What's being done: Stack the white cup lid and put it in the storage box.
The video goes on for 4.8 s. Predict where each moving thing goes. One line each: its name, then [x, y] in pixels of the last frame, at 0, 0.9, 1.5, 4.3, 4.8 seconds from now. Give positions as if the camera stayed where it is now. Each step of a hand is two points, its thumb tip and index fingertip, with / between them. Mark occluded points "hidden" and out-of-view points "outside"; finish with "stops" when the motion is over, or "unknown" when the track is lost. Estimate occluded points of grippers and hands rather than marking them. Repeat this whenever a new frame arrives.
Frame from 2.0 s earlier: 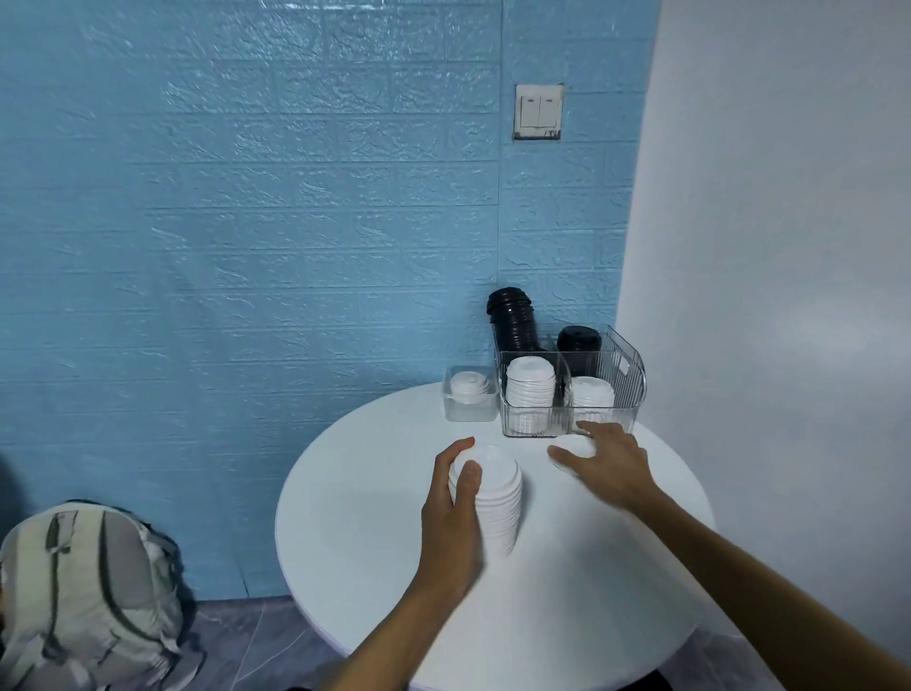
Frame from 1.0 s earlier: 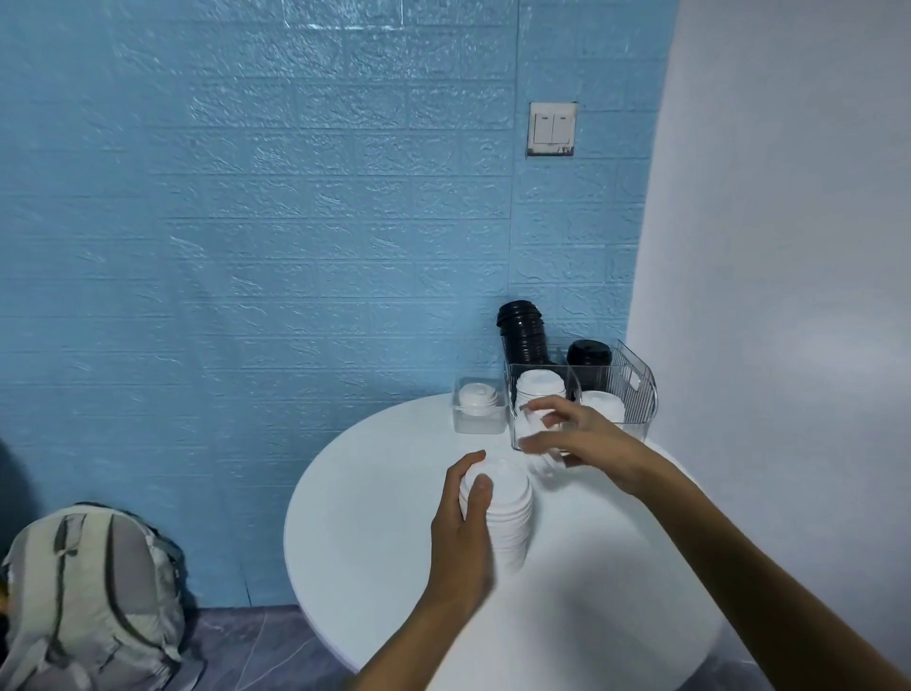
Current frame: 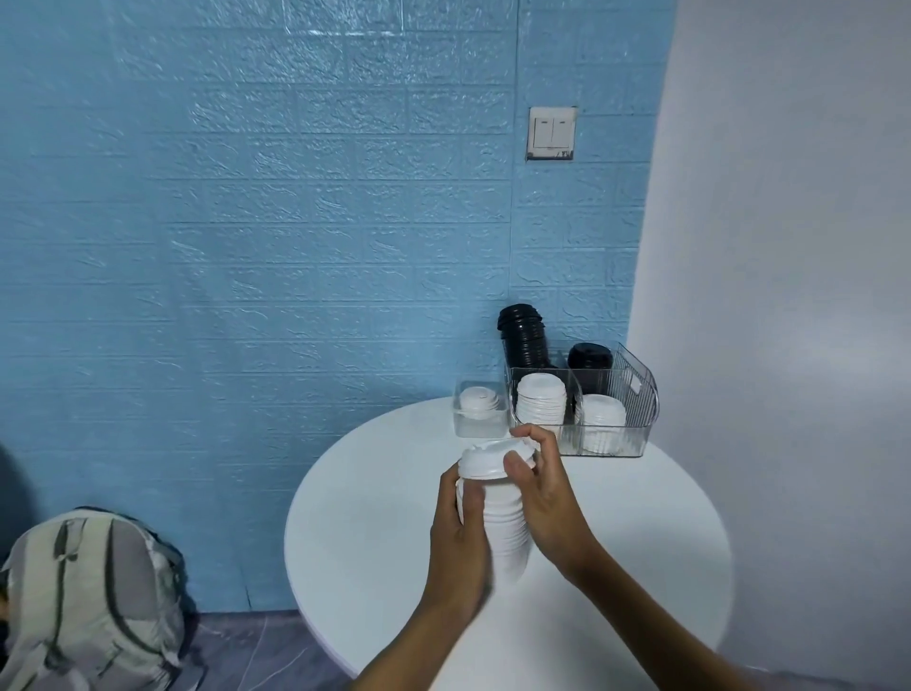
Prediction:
white cup lid: [495, 457] [492, 476] [491, 482] [500, 475] [500, 475]
short stack of white cup lids: [478, 402] [478, 402] [478, 402] [485, 367] [476, 373]
left hand: [475, 474]/[482, 456] [493, 481]/[486, 466] [494, 492]/[491, 465] [495, 377]/[494, 355] [485, 395]/[487, 352]
right hand: [501, 458]/[507, 436] [506, 467]/[491, 461] [512, 482]/[488, 463] [511, 444]/[498, 463] [528, 461]/[497, 467]

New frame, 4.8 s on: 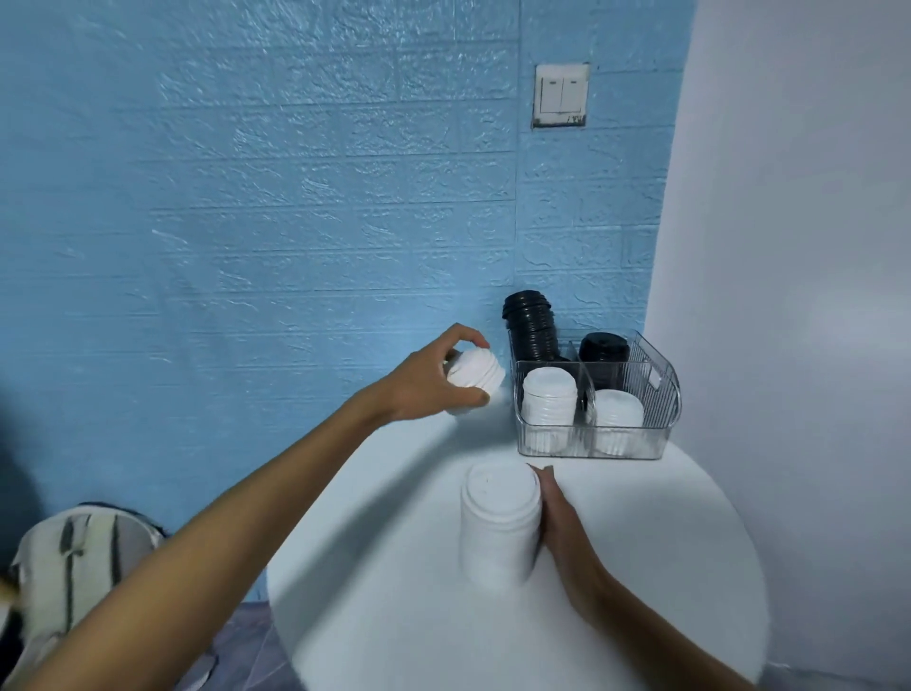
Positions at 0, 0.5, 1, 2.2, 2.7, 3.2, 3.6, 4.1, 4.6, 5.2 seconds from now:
tall stack of white cup lids: [500, 531] [506, 550] [507, 547] [503, 523] [504, 519] [520, 506] [599, 378] [630, 337] [631, 348] [630, 360]
short stack of white cup lids: [474, 375] [498, 487] [505, 483] [499, 466] [500, 467] [517, 450] [603, 317] [637, 288] [634, 299] [632, 311]
left hand: [484, 400]/[486, 350] [524, 531]/[524, 439] [520, 527]/[528, 437] [465, 461]/[499, 466] [469, 458]/[500, 477] [487, 445]/[497, 446] [588, 308]/[598, 331] [619, 271]/[633, 304] [615, 281]/[609, 313] [616, 307]/[628, 305]
right hand: [534, 469]/[499, 476] [532, 472]/[494, 469] [535, 472]/[491, 471] [515, 448]/[480, 461] [519, 456]/[482, 465] [540, 442]/[488, 450] [623, 306]/[572, 321] [648, 276]/[609, 305] [648, 285]/[611, 314] [646, 305]/[627, 303]

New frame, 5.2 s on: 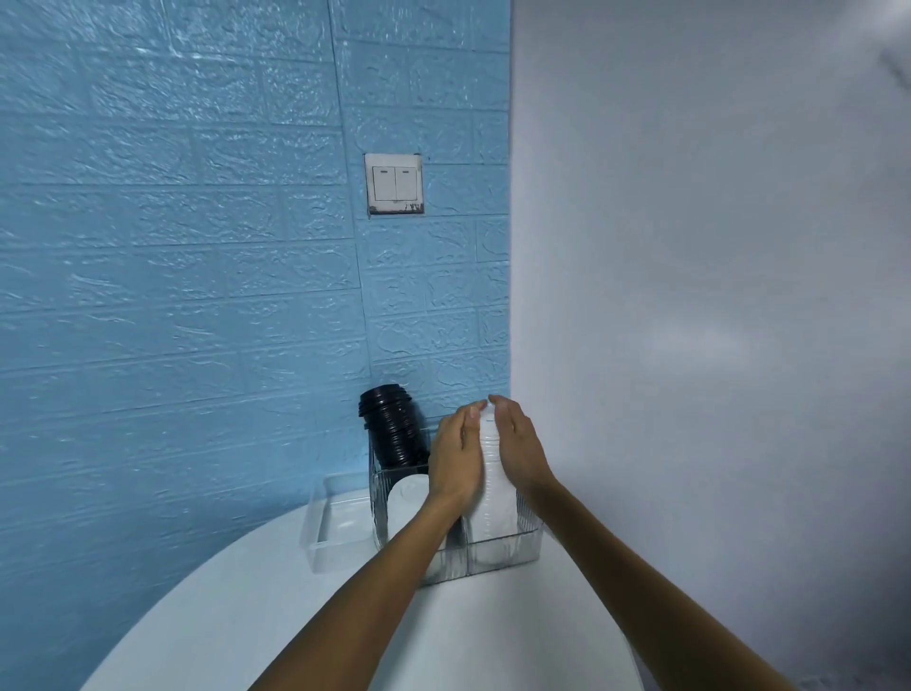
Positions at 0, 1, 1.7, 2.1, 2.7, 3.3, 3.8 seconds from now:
tall stack of white cup lids: [492, 467] [489, 478] [491, 487] [488, 475] stops
short stack of white cup lids: [488, 415] [485, 422] [488, 424] [448, 415] [419, 481] stops
left hand: [472, 410]/[485, 402] [503, 425]/[487, 416] [520, 440]/[486, 416] [474, 431]/[443, 408] [446, 501]/[414, 467] [445, 508]/[416, 478] [443, 498]/[418, 458]
right hand: [502, 403]/[485, 399] [498, 422]/[505, 404] [468, 471]/[505, 412] [473, 473]/[507, 414] [471, 470]/[509, 413] [471, 469]/[500, 420] [471, 464]/[501, 417]

